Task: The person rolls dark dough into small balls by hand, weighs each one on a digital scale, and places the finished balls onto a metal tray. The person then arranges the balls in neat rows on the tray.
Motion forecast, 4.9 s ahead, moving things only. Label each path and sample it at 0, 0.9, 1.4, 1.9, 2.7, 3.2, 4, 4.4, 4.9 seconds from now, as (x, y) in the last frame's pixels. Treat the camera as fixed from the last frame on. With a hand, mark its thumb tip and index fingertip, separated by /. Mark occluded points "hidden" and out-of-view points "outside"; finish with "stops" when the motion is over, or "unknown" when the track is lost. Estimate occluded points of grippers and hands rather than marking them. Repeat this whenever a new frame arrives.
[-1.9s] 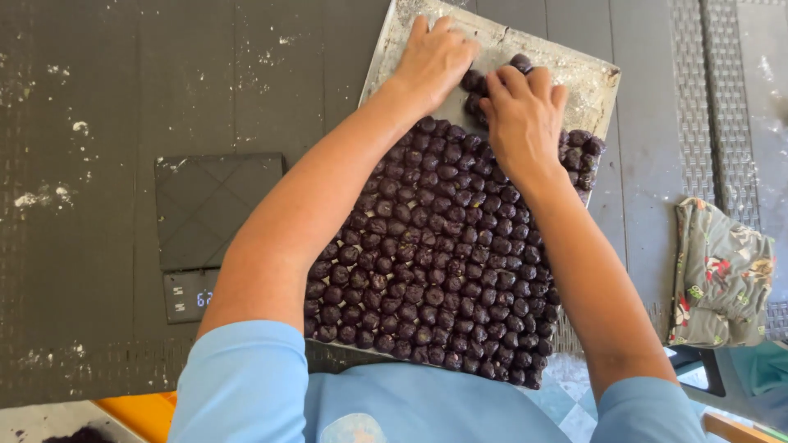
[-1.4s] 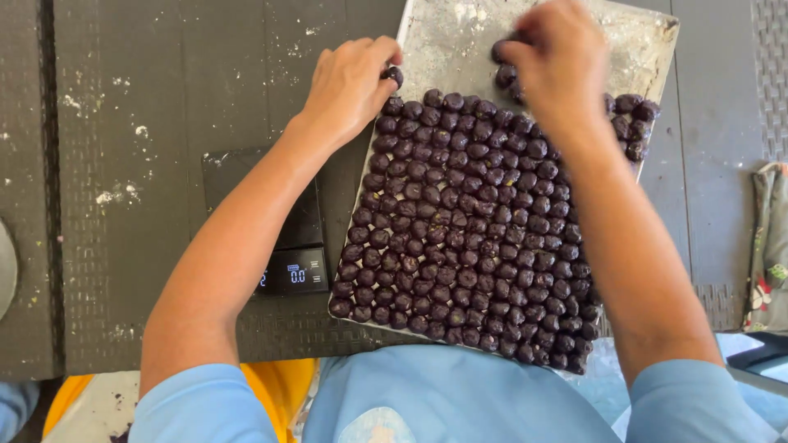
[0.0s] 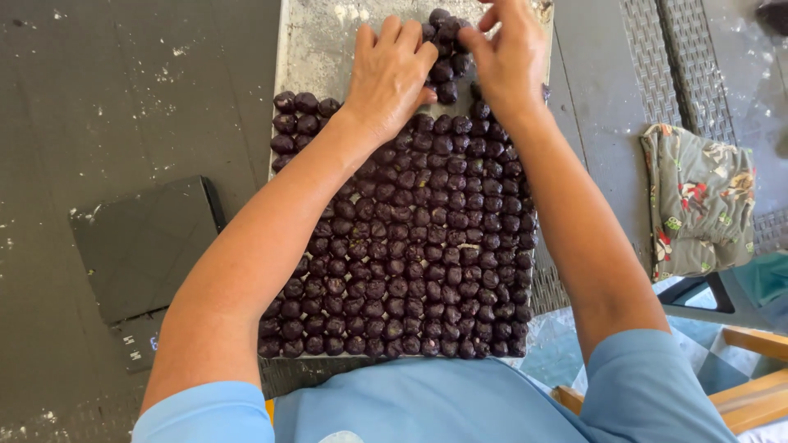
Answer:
left hand: (432, 95)/(423, 58) (432, 89)/(444, 86) (405, 71)/(381, 67) (416, 83)/(407, 93) (378, 82)/(371, 75) (420, 52)/(408, 52) (320, 48)/(323, 55) (355, 54)/(345, 65) (354, 11)/(362, 4)
right hand: (461, 38)/(470, 20) (460, 102)/(466, 89) (400, 91)/(420, 85) (424, 96)/(430, 91) (392, 83)/(399, 84) (449, 42)/(450, 8) (363, 70)/(365, 64) (374, 64)/(368, 61) (430, 11)/outside

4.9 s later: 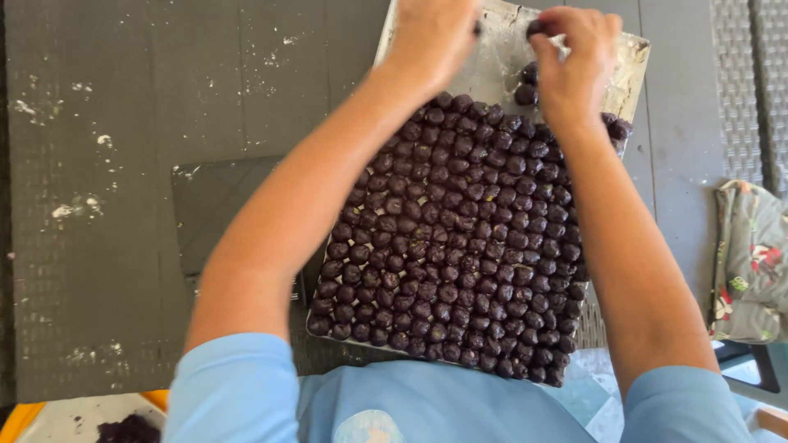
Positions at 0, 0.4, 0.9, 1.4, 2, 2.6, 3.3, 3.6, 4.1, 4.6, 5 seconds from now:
dark dough ball: (475, 27) (382, 76) (385, 82) stops
dark dough ball: (537, 30) (397, 83) (405, 88) stops
dark dough ball: hidden hidden hidden (555, 88) (555, 88) (556, 79) (508, 102) (514, 104) hidden hidden hidden
left hand: (459, 27)/(470, 22) (382, 78)/(381, 69) (492, 69)/(486, 89) (518, 86)/(524, 91) (525, 84)/(528, 94) (541, 53)/(538, 63) (493, 84)/(492, 94) (499, 96)/(495, 86) (491, 101)/(509, 78) (432, 143)/(446, 98) (283, 349)/(285, 342)
right hand: (532, 37)/(533, 27) (413, 79)/(410, 81) (557, 85)/(560, 84) (561, 103)/(562, 93) (544, 114)/(550, 106) (556, 86)/(560, 79) (514, 97)/(524, 98) (551, 66)/(559, 45) (514, 103)/(523, 101) (500, 100)/(504, 87) (464, 109)/(458, 81)

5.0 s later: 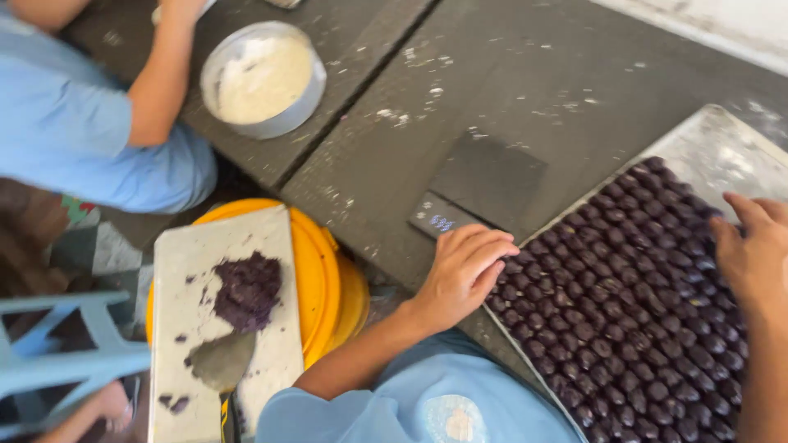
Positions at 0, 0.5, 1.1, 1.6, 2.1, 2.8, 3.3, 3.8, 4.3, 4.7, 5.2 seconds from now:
dark dough ball: outside outside outside outside outside outside outside outside outside outside (746, 220)
left hand: (502, 258)/(516, 252) (478, 271)/(488, 261) (498, 268)/(506, 259) (505, 270)/(507, 260) (501, 271)/(504, 260) (494, 268)/(501, 261) (494, 266)/(503, 261) (494, 267)/(504, 261) (492, 266)/(503, 260) stops
right hand: (714, 218)/(724, 194) (576, 212)/(582, 207) outside outside outside outside (775, 246)/(784, 246) (776, 243)/(760, 233) (784, 240)/(776, 227) outside (746, 210)/(761, 216)

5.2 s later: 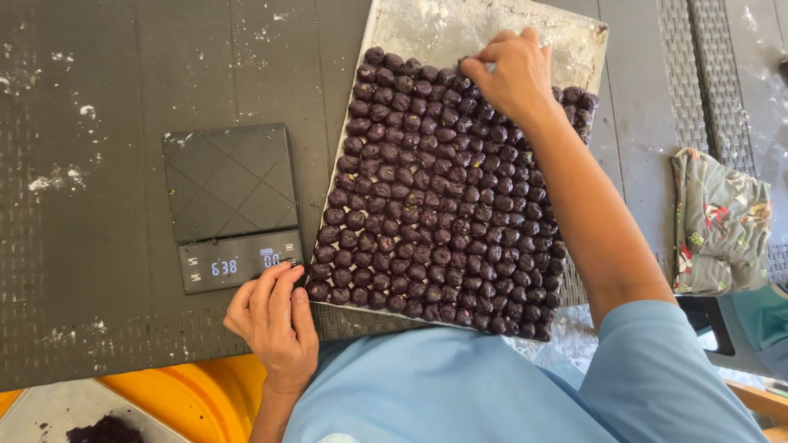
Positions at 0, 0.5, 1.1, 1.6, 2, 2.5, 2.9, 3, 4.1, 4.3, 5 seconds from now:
metal tray of dough balls: (456, 158) (456, 158) (468, 152) (536, 133) (542, 99) (548, 106) (572, 90) (597, 74) (590, 137) stops
dark dough ball: (467, 66) (484, 75) (484, 75) hidden hidden hidden hidden hidden hidden hidden hidden
left hand: (292, 287)/(299, 270) (334, 305)/(323, 282) (351, 288)/(354, 270) (353, 136)/(378, 101) (368, 138)/(371, 96) (440, 114)/(429, 129) (468, 70)/(445, 120) (487, 52)/(464, 89) (324, 290)/(314, 274) (318, 297)/(306, 281) (159, 240)/(120, 214)
right hand: (459, 62)/(472, 60) (537, 110)/(540, 79) (574, 319)/(556, 321) (498, 305)/(490, 308) (553, 240)/(546, 213) (576, 294)/(577, 260) (563, 264)/(572, 245) (574, 240)/(583, 234) (414, 192)/(414, 200) (409, 192)/(413, 198) (504, 295)/(512, 260)

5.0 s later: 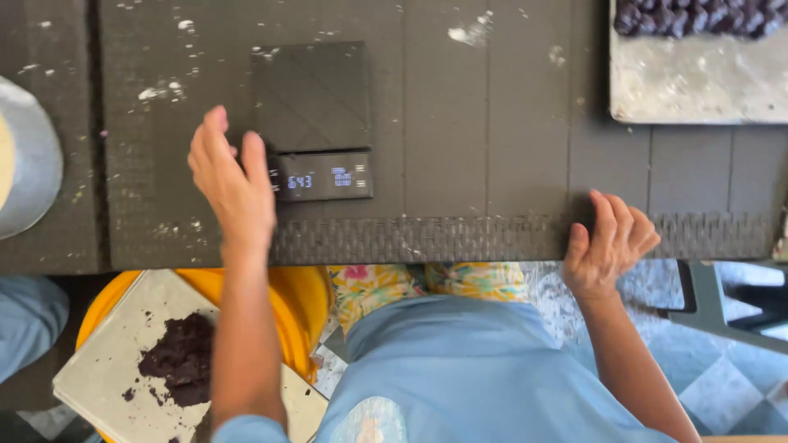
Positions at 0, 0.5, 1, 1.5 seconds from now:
black digital scale: (314, 121) (473, 102) (506, 120) (506, 120)
left hand: (256, 140)/(225, 113) (466, 92)/(418, 61) (301, 331)/(255, 325) (234, 359)/(143, 388)
right hand: (582, 228)/(594, 195) (580, 223)/(594, 197) (395, 314)/(386, 316) (267, 363)/(257, 371)

